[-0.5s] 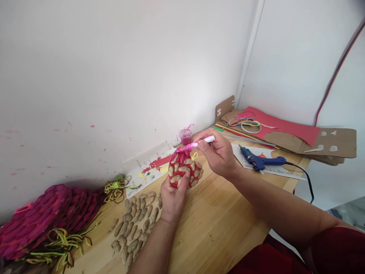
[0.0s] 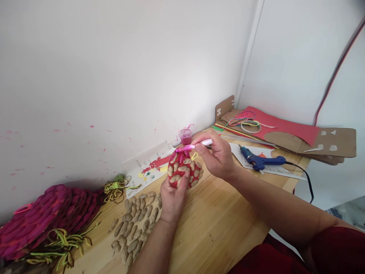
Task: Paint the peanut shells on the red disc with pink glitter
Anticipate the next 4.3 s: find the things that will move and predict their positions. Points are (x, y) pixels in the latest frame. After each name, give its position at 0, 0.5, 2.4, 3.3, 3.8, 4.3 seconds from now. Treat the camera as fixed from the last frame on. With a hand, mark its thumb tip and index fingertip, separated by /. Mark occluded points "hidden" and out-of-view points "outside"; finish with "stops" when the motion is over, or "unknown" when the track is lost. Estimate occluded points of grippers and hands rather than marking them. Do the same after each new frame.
white and pink glitter brush: (194, 146) (194, 146) hidden (106, 269) (190, 143) (190, 149)

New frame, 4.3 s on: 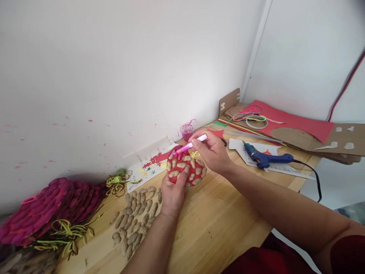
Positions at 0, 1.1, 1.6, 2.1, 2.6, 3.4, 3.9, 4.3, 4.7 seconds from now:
left hand: (188, 168)/(186, 162) (189, 169)/(187, 164) (189, 169)/(186, 162) (189, 168)/(185, 161) (189, 169)/(186, 164) (190, 170)/(188, 165) (193, 169)/(187, 167) (192, 169)/(186, 171) (192, 169)/(184, 172)
right hand: (192, 139)/(192, 142) (194, 136)/(194, 139) (194, 139)/(194, 141) (193, 143)/(192, 145) (188, 150)/(187, 153) (190, 145)/(191, 147) stops

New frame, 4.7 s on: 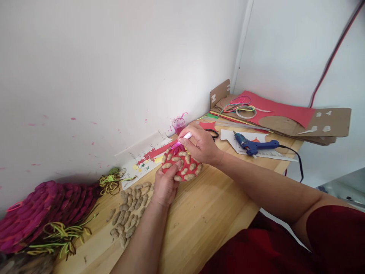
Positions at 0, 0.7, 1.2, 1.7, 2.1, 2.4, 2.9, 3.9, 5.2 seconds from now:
white and pink glitter brush: (181, 141) (181, 142) (180, 142) (181, 141) (181, 140) (180, 140) (181, 139) (181, 140) (191, 121)
right hand: (180, 139)/(180, 141) (179, 140)/(179, 142) (178, 140)/(179, 142) (179, 139)/(180, 141) (180, 137)/(180, 139) (180, 137)/(180, 140) (180, 136)/(180, 139) (180, 139)/(179, 141) (189, 119)/(188, 121)

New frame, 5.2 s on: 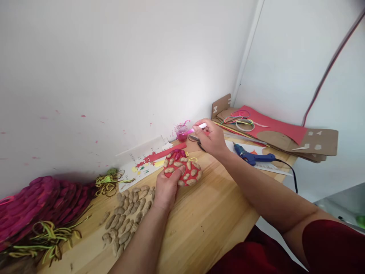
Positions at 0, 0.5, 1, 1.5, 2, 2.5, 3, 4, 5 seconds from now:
white and pink glitter brush: (195, 129) (183, 124) (181, 124) (185, 129) (182, 150) (183, 150) (186, 147) (187, 146) (188, 145)
right hand: (194, 126)/(193, 128) (179, 123)/(182, 125) (178, 123)/(181, 125) (184, 122)/(185, 126) (181, 148)/(180, 149) (183, 147)/(182, 149) (185, 145)/(184, 146) (186, 143)/(186, 145) (188, 142)/(187, 143)

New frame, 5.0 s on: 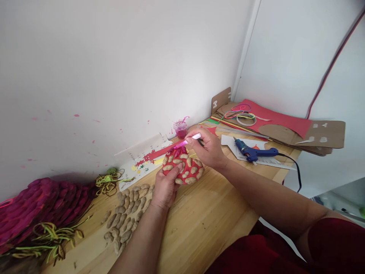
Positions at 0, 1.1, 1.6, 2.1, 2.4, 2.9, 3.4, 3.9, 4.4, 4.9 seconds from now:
white and pink glitter brush: (187, 142) (183, 146) (184, 146) (183, 145) (184, 145) (184, 144) (184, 145) (181, 148) (181, 149) (183, 146)
right hand: (187, 139)/(186, 141) (184, 143)/(183, 145) (183, 145)/(182, 146) (183, 144)/(182, 145) (183, 143)/(182, 145) (184, 142)/(183, 144) (183, 143)/(183, 145) (181, 147)/(180, 149) stops

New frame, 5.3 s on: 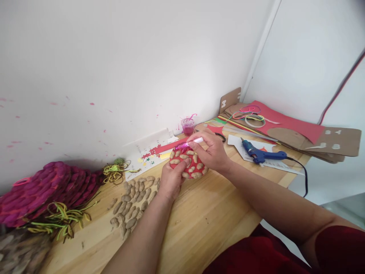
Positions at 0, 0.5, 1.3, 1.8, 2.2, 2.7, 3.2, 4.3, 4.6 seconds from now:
white and pink glitter brush: (190, 144) (188, 146) (187, 147) (187, 148) (188, 152) (187, 152) (190, 149) stops
left hand: (192, 159)/(187, 156) (192, 159)/(187, 156) (192, 159)/(187, 156) (192, 162)/(190, 162) (192, 164)/(190, 169) (191, 164)/(190, 169) (193, 163)/(192, 164) stops
right hand: (190, 141)/(188, 143) (187, 146)/(186, 148) (186, 147)/(186, 148) (186, 150)/(186, 151) (185, 154)/(185, 155) (186, 153)/(186, 155) (190, 149)/(189, 150) stops

